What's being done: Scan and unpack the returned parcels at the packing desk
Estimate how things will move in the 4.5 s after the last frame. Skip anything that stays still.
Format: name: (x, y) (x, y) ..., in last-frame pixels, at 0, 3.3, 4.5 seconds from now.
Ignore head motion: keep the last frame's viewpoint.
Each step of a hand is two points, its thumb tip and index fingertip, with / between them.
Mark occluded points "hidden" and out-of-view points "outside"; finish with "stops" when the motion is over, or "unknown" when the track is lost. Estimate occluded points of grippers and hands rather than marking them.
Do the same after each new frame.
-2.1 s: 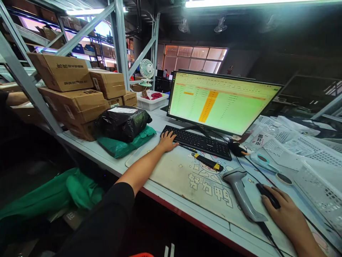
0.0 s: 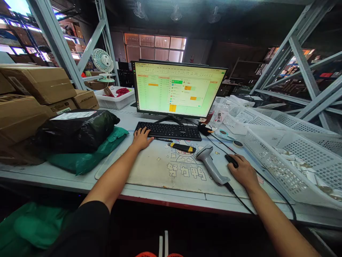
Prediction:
black plastic mailer bag: (77, 130) (77, 130) (121, 160)
grey barcode scanner: (209, 163) (209, 163) (244, 152)
right hand: (229, 161)/(228, 155) (224, 161)/(222, 148) (235, 159)/(238, 163)

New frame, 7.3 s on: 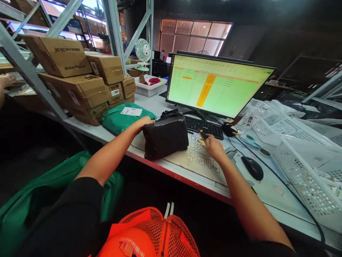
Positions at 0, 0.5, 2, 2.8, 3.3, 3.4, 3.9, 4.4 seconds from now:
black plastic mailer bag: (166, 135) hidden (170, 147) (160, 144) (142, 201) (140, 201) (146, 198) (138, 202)
black and yellow utility knife: (205, 136) (179, 128) hidden (207, 159) stops
white and pink beauty carton: hidden hidden (168, 145) (144, 175) (123, 226) (126, 227) (128, 218) (132, 242)
right hand: (204, 143)/(203, 140) (185, 132)/(180, 123) (163, 129)/(163, 121) (159, 150)/(158, 146) (145, 205)/(148, 194) (144, 200)/(147, 187) (142, 185)/(143, 191) (151, 198)/(153, 202)

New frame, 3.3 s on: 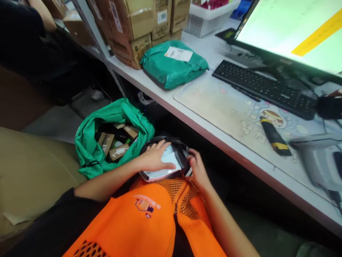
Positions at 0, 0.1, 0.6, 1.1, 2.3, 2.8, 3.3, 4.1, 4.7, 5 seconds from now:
grey barcode scanner: (319, 163) (319, 163) (319, 163) (319, 163) (319, 163) (319, 163) (318, 156) (316, 146) (321, 148) outside
white and pink beauty carton: (163, 163) (165, 165) (166, 161) (171, 177) (182, 122) (230, 76) (226, 86) (247, 105) (318, 111) (262, 128)
light blue product box: hidden hidden hidden hidden (188, 124) hidden hidden (206, 84) stops
left hand: (174, 173)/(170, 143) (179, 172)/(171, 144) (174, 167)/(167, 143) (160, 200)/(169, 159) (158, 118)/(162, 110) (208, 73)/(202, 64) (218, 67)/(210, 69) (238, 79)/(248, 67) (285, 123)/(328, 116) (249, 154)/(267, 148)
right hand: (186, 156)/(185, 149) (184, 152)/(186, 143) (178, 139)/(177, 144) (184, 152)/(185, 156) unknown

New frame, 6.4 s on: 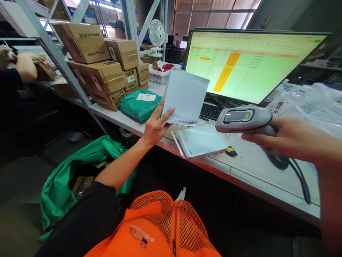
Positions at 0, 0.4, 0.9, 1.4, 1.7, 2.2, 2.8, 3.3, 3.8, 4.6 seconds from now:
grey barcode scanner: (247, 121) (251, 128) (252, 127) (253, 133) (245, 134) (248, 138) (250, 148) stops
white and pink beauty carton: (200, 141) (200, 141) (200, 141) (200, 141) (200, 141) (200, 141) (207, 147) (222, 175) outside hidden
light blue product box: (185, 97) (195, 100) (192, 102) (201, 107) (199, 111) (202, 129) (206, 134) (186, 165) (220, 198) hidden
left hand: (168, 120)/(173, 108) (175, 124)/(181, 114) (176, 125)/(179, 111) (180, 127)/(189, 116) (183, 131)/(188, 116) (187, 138)/(190, 122) (198, 117)/(197, 130) unknown
right hand: (236, 134)/(251, 136) (243, 143)/(256, 142) (242, 142)/(252, 140) (252, 147)/(251, 147) (241, 145)/(241, 142) (246, 145)/(251, 140) (215, 154)/(209, 148) (215, 195)/(208, 154) outside/(255, 202) outside

